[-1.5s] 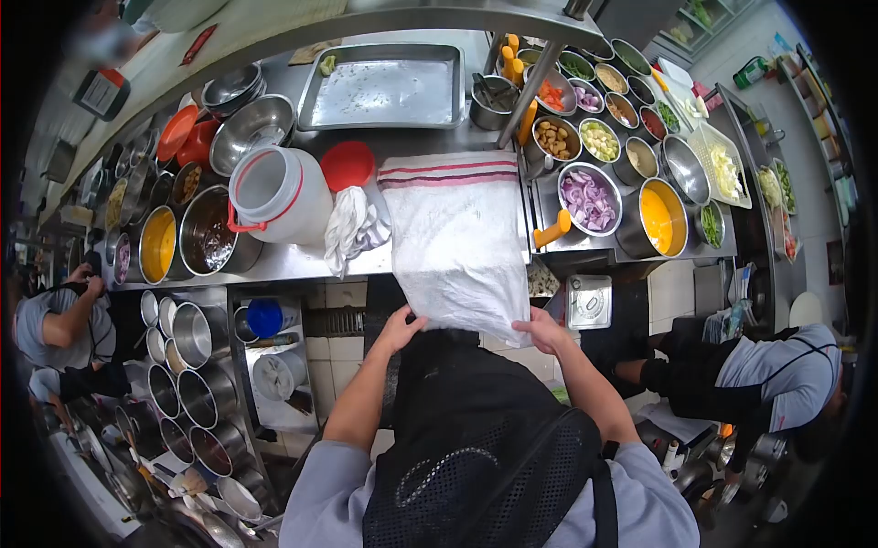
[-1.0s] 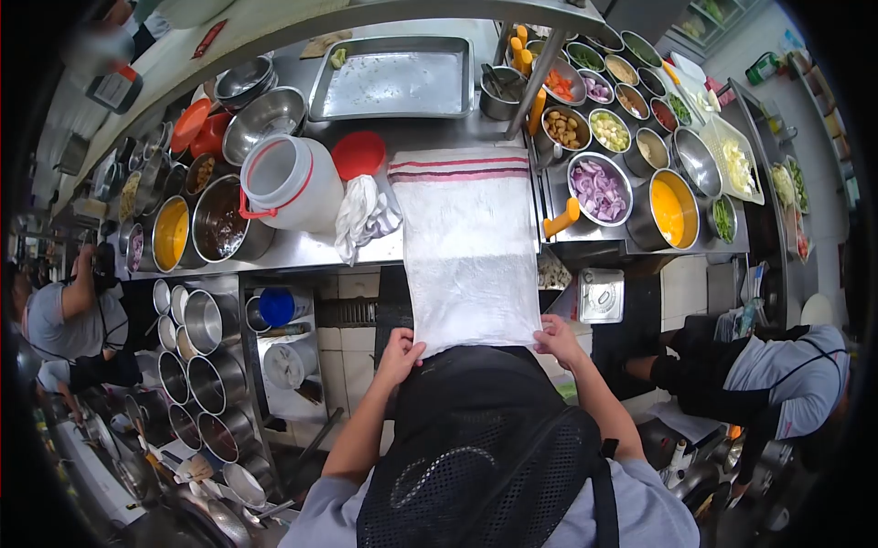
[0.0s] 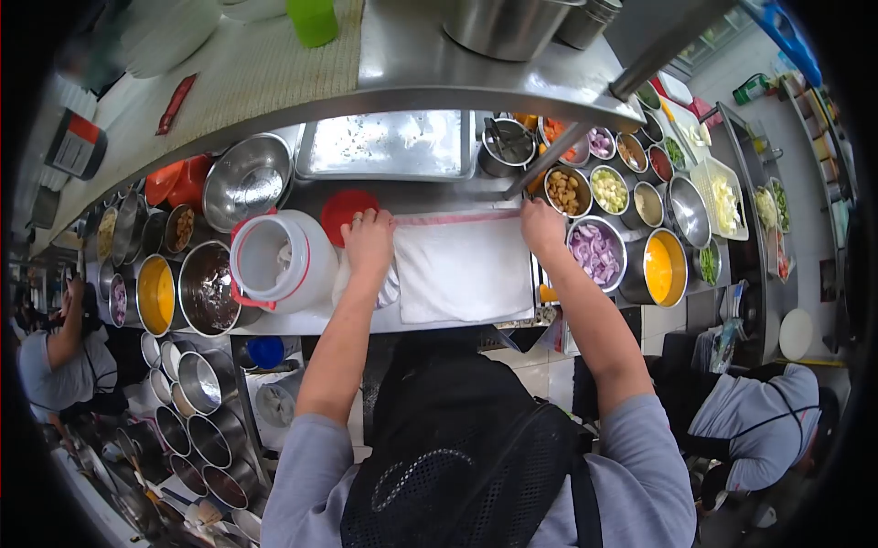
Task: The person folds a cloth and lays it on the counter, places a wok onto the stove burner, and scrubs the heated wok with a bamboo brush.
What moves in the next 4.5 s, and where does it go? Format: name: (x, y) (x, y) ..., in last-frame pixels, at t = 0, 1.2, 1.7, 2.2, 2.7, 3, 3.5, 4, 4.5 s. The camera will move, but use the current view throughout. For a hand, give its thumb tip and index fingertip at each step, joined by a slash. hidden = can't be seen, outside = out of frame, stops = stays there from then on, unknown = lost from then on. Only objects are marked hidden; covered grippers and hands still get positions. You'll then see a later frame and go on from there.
white cloth with red stripes: (462, 267) (515, 274) (572, 422) (495, 306) (461, 290) (462, 288) (456, 279) (455, 267) (465, 267)
left hand: (391, 225)/(386, 222) (379, 285)/(366, 282) (364, 421)/(363, 405) (367, 291)/(366, 281) (397, 348)/(395, 345) (403, 351)/(400, 344) (442, 269)/(417, 239) (436, 255)/(409, 220) (446, 278)/(435, 240)
right hand: (528, 212)/(529, 214) (635, 271)/(635, 264) (718, 335)/(721, 325) (619, 255)/(614, 249) (533, 330)/(530, 324) (535, 333)/(535, 325) (475, 258)/(495, 231) (478, 246)/(507, 219) (507, 293)/(528, 275)

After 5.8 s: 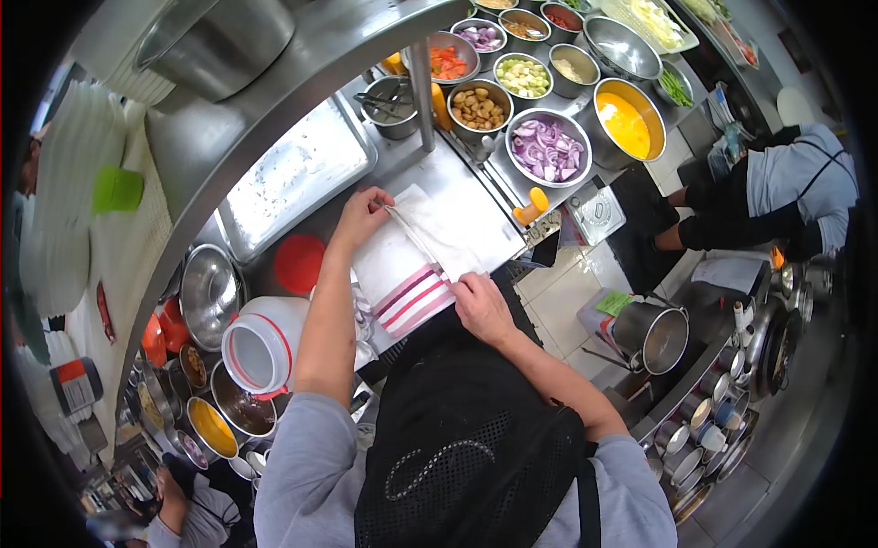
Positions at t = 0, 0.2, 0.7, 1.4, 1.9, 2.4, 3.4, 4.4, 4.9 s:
white cloth with red stripes: (416, 260) (412, 262) (413, 261) (412, 263) (406, 264) (410, 264) (421, 244) (419, 297) (444, 521)
left hand: (386, 213)/(388, 204) (379, 214)/(382, 205) (389, 211)/(379, 198) (380, 209)/(373, 203) (395, 335)/(385, 335) (398, 329)/(387, 331) (470, 288)/(459, 289) (440, 334)/(392, 320) (467, 531)/(444, 526)
right hand: (460, 299)/(456, 289) (450, 308)/(444, 300) (442, 309)/(447, 303) (445, 309)/(447, 306) (391, 236)/(383, 230) (338, 244)/(334, 244) (404, 188)/(393, 192) (446, 310)/(416, 308) outside

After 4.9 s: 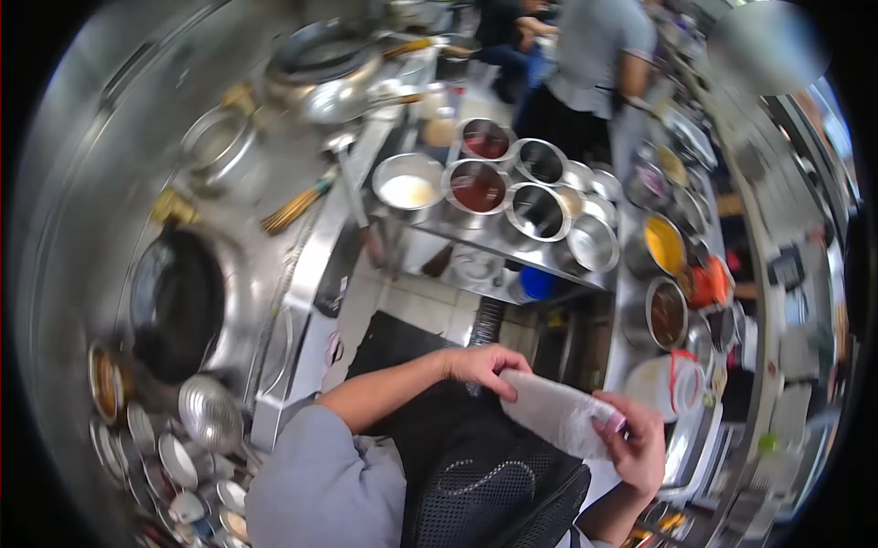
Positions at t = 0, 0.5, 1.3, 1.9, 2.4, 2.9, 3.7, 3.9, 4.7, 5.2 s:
white cloth with red stripes: (560, 414) (340, 277) (310, 270) (304, 265) (311, 267) (308, 250) (315, 255) stops
long steel ladle: (350, 189) (350, 189) (350, 189) (350, 189) (350, 189) (350, 189) (329, 167) (320, 170) (516, 359) (508, 375)
worn bamboo brush with teal band: (298, 205) (298, 205) (298, 205) (298, 205) (298, 205) (298, 205) (293, 205) (312, 194) (255, 166) (369, 259)
left hand: (509, 400)/(529, 383) (303, 299)/(288, 290) (288, 289)/(268, 286) (307, 262)/(278, 254) (313, 268)/(284, 265) (305, 262)/(280, 257) (311, 198)/(309, 184) (311, 199)/(308, 188) (278, 164)/(251, 165) (381, 267)/(371, 247)
right hand: (595, 421)/(599, 396) (348, 231)/(346, 219) (305, 225)/(298, 217) (299, 242)/(277, 227) (313, 256)/(287, 242) (305, 224)/(296, 203) (360, 218)/(360, 184) (371, 210)/(378, 195) (528, 425)/(535, 429) (517, 436)/(522, 442)

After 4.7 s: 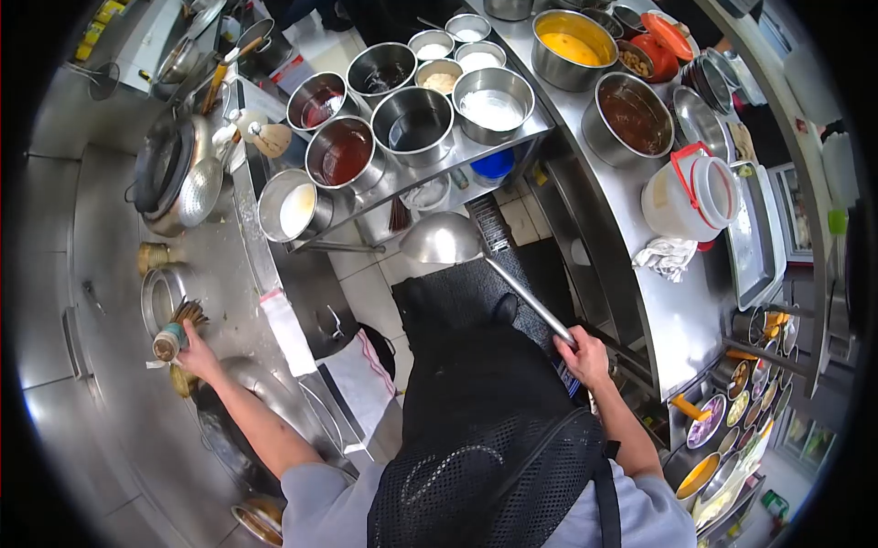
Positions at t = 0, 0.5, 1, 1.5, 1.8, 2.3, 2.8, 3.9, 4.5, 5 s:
long steel ladle: (505, 275) (515, 287) (477, 275) (476, 246) (500, 240) (559, 241) (561, 246) (592, 215) (578, 188) (553, 163)
worn bamboo brush with teal band: (178, 332) (303, 308) (353, 261) (373, 219) (373, 208) stops
bamboo brush with green band: hidden hidden hidden (451, 174) (451, 174) (451, 174) (452, 171) (472, 204) (463, 222) (462, 222)
left hand: (184, 319)/(176, 334) (315, 309)/(295, 300) (361, 269)/(351, 254) (376, 226)/(375, 214) (374, 216)/(377, 208) (376, 216)/(375, 206) (466, 195)/(464, 178) (479, 227)/(462, 215) (472, 248)/(459, 232) (474, 250)/(458, 233)
right hand: (556, 341)/(568, 338) (560, 347)/(571, 347) (509, 324)/(517, 325) (507, 290)/(510, 288) (513, 296)/(517, 292) (536, 291)/(541, 291) (536, 296)/(541, 296) (569, 263)/(572, 264) (570, 238)/(573, 237) (561, 196)/(564, 196)

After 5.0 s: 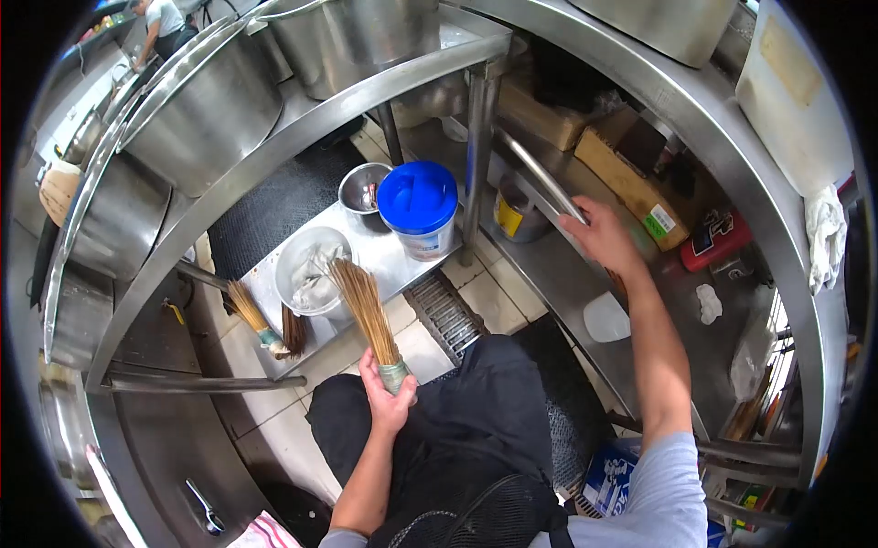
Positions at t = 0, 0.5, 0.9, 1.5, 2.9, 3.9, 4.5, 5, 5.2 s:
long steel ladle: (528, 164) (506, 170) (500, 157) (467, 112) (513, 136) hidden hidden hidden hidden
bamboo brush with green band: (370, 325) (379, 311) (364, 313) (373, 314) (375, 312) (360, 347) hidden (143, 534) (146, 537)
left hand: (413, 376)/(375, 346) (426, 374)/(380, 339) (414, 374)/(368, 338) (419, 373)/(377, 337) (417, 369)/(379, 334) (320, 375)/(344, 362) unknown
right hand: (564, 219)/(568, 219) (514, 184)/(525, 196) (502, 158)/(500, 173) (507, 150)/(519, 143) (527, 150)/(549, 138) (400, 375)/(404, 349) outside unknown

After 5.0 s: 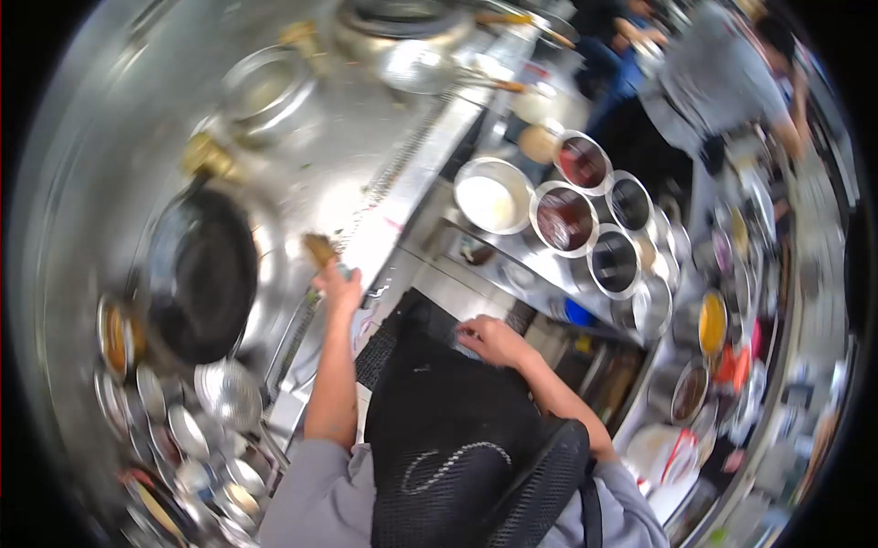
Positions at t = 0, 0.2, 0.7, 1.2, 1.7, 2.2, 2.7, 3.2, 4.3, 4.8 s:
left hand: (356, 270)/(330, 259) (354, 269)/(327, 259) (359, 264)/(339, 258) (466, 291)/(454, 289) (502, 332)/(493, 319) (404, 195)/(400, 190) (360, 166)/(357, 166) (356, 187)/(352, 188) (428, 376)/(423, 372) (409, 374)/(407, 372)
right hand: (464, 338)/(463, 328) (489, 331)/(491, 325) (492, 355)/(494, 351) (519, 415)/(519, 418) (529, 398)/(532, 389) (496, 305)/(495, 290) (468, 257)/(469, 257) (470, 255)/(464, 255) (488, 338)/(481, 334) (440, 356)/(436, 352)

